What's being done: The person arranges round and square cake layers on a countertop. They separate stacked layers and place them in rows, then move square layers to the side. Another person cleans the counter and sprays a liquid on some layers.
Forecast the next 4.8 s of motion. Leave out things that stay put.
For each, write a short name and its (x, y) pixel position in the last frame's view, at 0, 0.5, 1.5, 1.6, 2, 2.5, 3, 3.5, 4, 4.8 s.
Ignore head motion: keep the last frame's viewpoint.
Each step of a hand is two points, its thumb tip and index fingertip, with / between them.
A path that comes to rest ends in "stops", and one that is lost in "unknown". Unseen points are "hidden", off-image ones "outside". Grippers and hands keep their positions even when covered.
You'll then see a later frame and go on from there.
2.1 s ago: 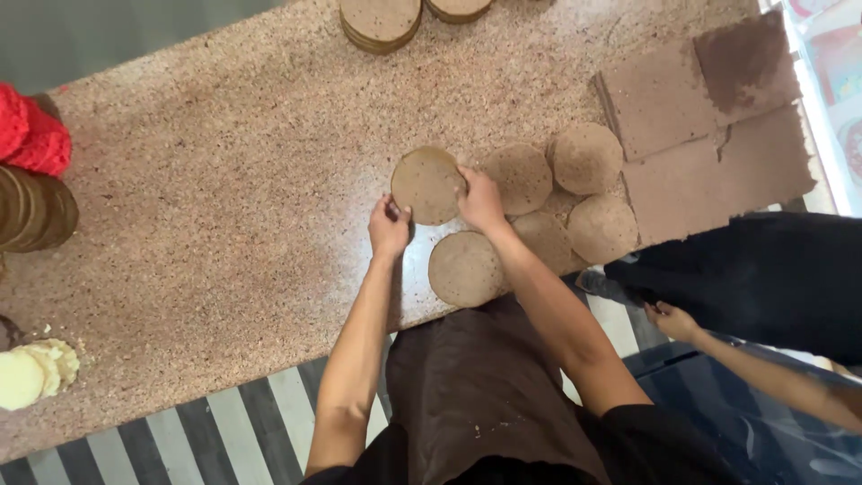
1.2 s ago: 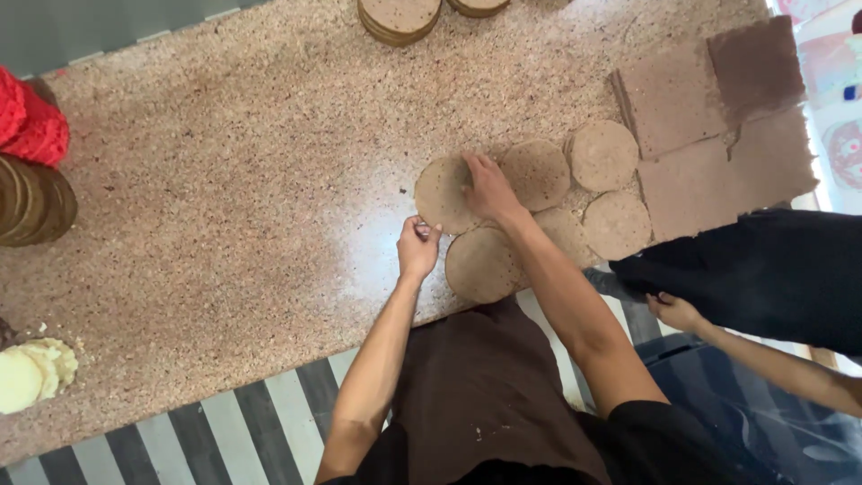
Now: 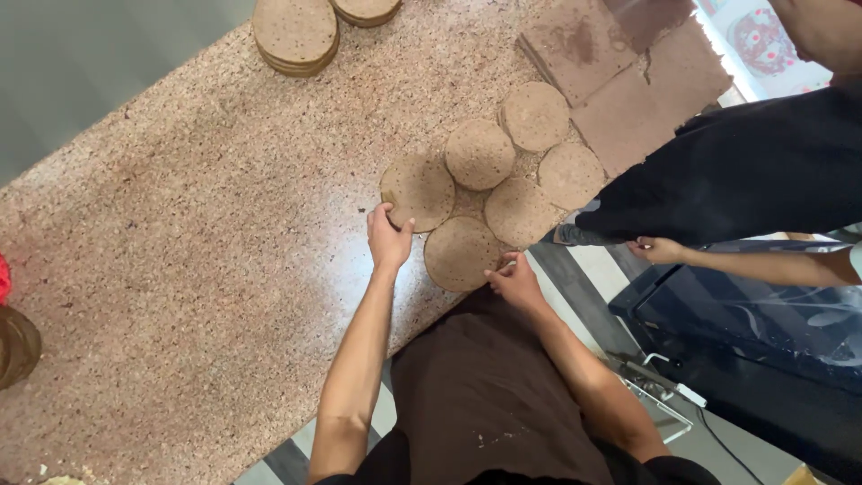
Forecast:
round brown cake layer: (295, 27) (295, 27) (295, 27) (295, 27) (341, 19) (375, 89) stops
round brown cake layer: (366, 7) (366, 7) (366, 7) (366, 7) (366, 7) (366, 7) outside (450, 36) (449, 27) (449, 27)
left hand: (411, 221)/(388, 205) (414, 232)/(379, 210) (413, 237)/(371, 219) stops
right hand: (487, 271)/(505, 256) (494, 260)/(506, 249) (409, 104)/(410, 101) (382, 72)/(384, 76) (358, 41)/(361, 53) (391, 124)/(389, 119) (420, 9)/(426, 17) (466, 76)/(468, 80) outside (525, 33)/(533, 38)

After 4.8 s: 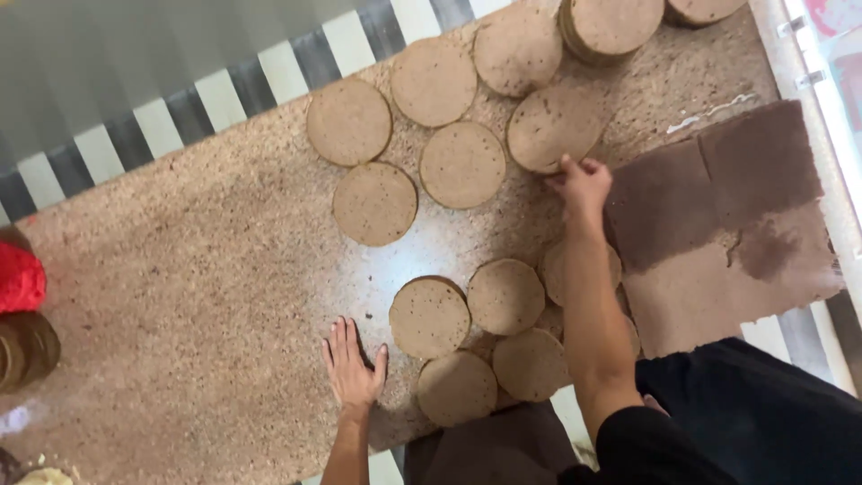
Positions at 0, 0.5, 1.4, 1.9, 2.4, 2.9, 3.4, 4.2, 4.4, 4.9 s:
round brown cake layer: (555, 129) (527, 118) stops
round brown cake layer: (616, 19) (613, 10) (643, 101) (617, 97) stops
round brown cake layer: (703, 8) (703, 8) (703, 8) outside (728, 29) (720, 64) (676, 73) stops
left hand: (383, 346)/(346, 318) (381, 346)/(345, 317) (376, 352)/(341, 325) (372, 355)/(337, 328) (374, 355)/(339, 329) (376, 344)/(341, 317) (390, 337)/(359, 312) (233, 402)/(204, 395) (122, 393)/(118, 383) outside/(13, 322)
right hand: (565, 154)/(575, 157) (613, 52)/(624, 61) (649, 140)/(666, 146) (717, 26)/(709, 37) (751, 58)/(745, 64) (741, 97)/(763, 97) (396, 292)/(400, 274) (275, 394)/(280, 342) (272, 394)/(277, 343) (251, 400)/(252, 356)

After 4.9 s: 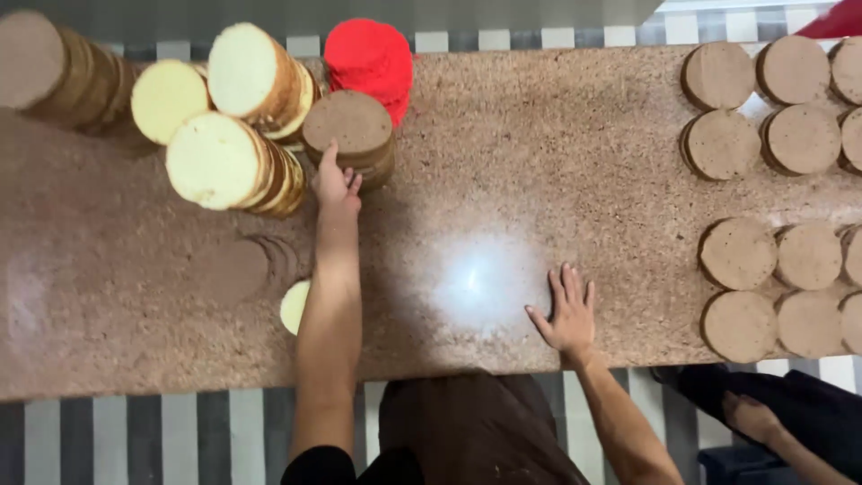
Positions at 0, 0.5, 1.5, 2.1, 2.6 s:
round brown cake layer: (347, 125) (360, 126) (668, 346) (613, 268) (641, 268)
round brown cake layer: hidden hidden (652, 330) (687, 365) (687, 365)
left hand: (332, 147)/(333, 159) (339, 137)/(336, 144) (598, 349)/(597, 318) (565, 299)/(557, 286) (524, 301)/(519, 282)
right hand: (529, 313)/(555, 274) (527, 311)/(555, 274) (642, 346)/(672, 342) (607, 280)/(610, 280) (630, 266)/(644, 265)

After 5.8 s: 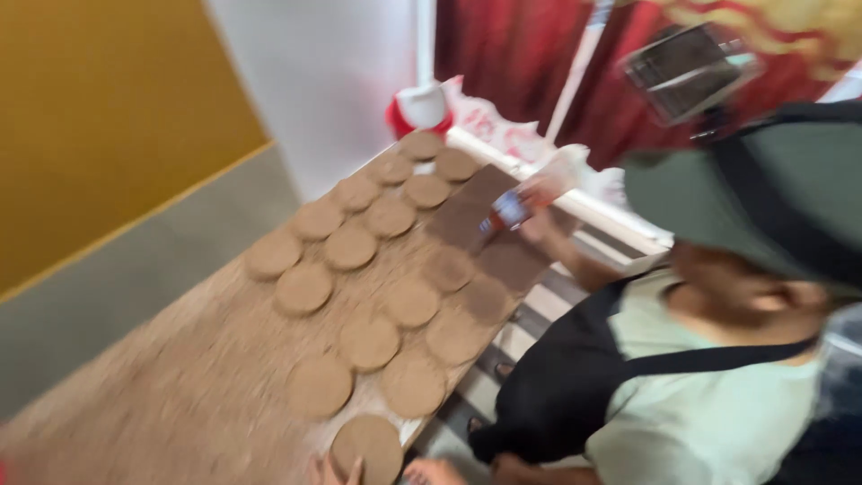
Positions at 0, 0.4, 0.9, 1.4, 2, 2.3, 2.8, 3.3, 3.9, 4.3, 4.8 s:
round brown cake layer: (321, 385) (321, 385) (320, 359) (303, 373) stops

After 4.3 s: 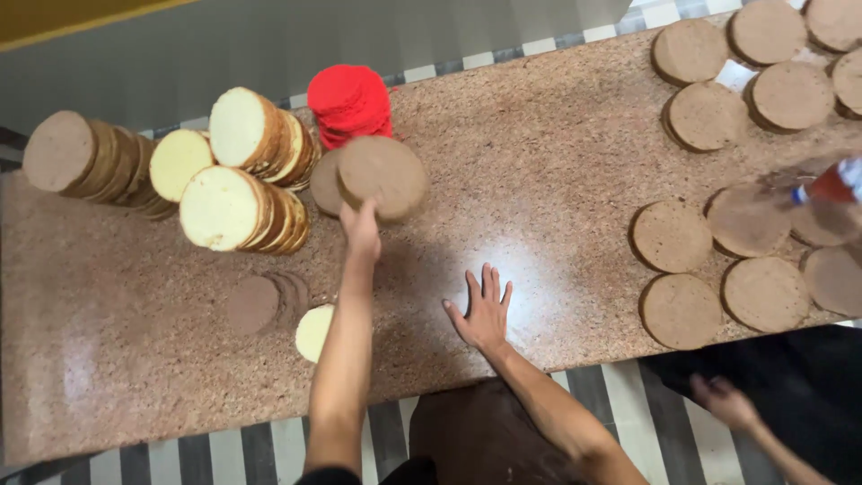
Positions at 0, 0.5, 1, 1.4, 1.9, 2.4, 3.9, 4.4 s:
round brown cake layer: (381, 175) (550, 328) (594, 319) (570, 239) (586, 232) stops
round brown cake layer: (385, 194) (545, 335) (589, 324) (572, 308) (606, 299) stops
round brown cake layer: (330, 183) (330, 183) (330, 183) (330, 183) (330, 183) (330, 183) (486, 201) (597, 76)
round brown cake layer: hidden hidden hidden hidden hidden hidden (479, 213) (591, 90)
left hand: (376, 202)/(359, 182) (526, 346)/(504, 302) (573, 340)/(558, 287) (557, 344)/(538, 293) (525, 318)/(517, 289) (367, 230)/(335, 236) (473, 280)/(444, 267) (472, 287)/(446, 275)
right hand: (449, 301)/(472, 269) (555, 325)/(569, 307) (604, 309)/(617, 300) (591, 248)/(600, 248) (546, 296)/(580, 266) (565, 254)/(605, 244) (493, 193)/(500, 180) (614, 85)/(634, 92)

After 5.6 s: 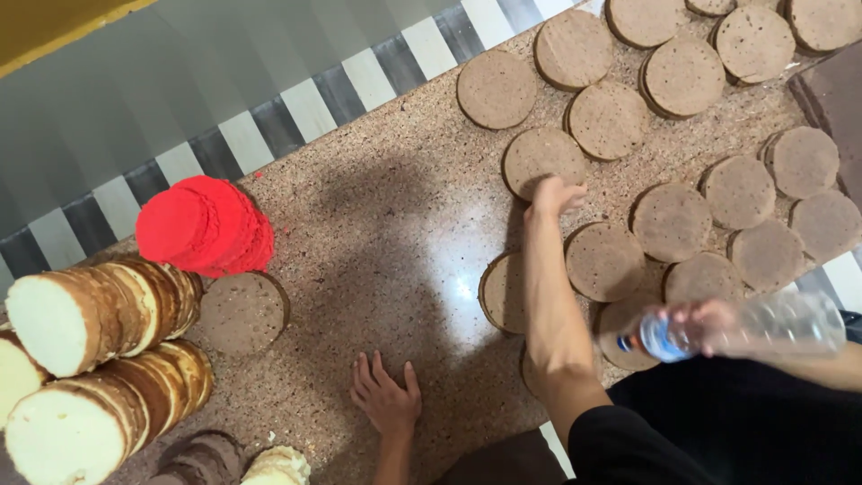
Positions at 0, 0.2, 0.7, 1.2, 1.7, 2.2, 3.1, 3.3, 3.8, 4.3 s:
round brown cake layer: (544, 164) (536, 159) (525, 139) stops
round brown cake layer: (242, 313) (242, 313) (242, 313) (242, 313) (242, 313) (202, 332) (207, 332) (227, 325) (335, 240) (435, 97)
left hand: (405, 364)/(373, 352) (406, 363)/(373, 352) (409, 360)/(377, 352) (408, 357)/(375, 349) (411, 345)/(377, 336) (415, 347)/(378, 330) (422, 348)/(386, 331) (423, 345)/(386, 329) (418, 344)/(385, 333) (417, 347)/(386, 336)
right hand: (553, 179)/(585, 182) (539, 177)/(580, 182) (467, 123)/(469, 100) (483, 175)/(508, 134) (319, 277)/(322, 263) (258, 291)/(248, 281) (243, 319)/(253, 284) (251, 306)/(272, 278) (374, 222)/(367, 199) (457, 109)/(479, 108)

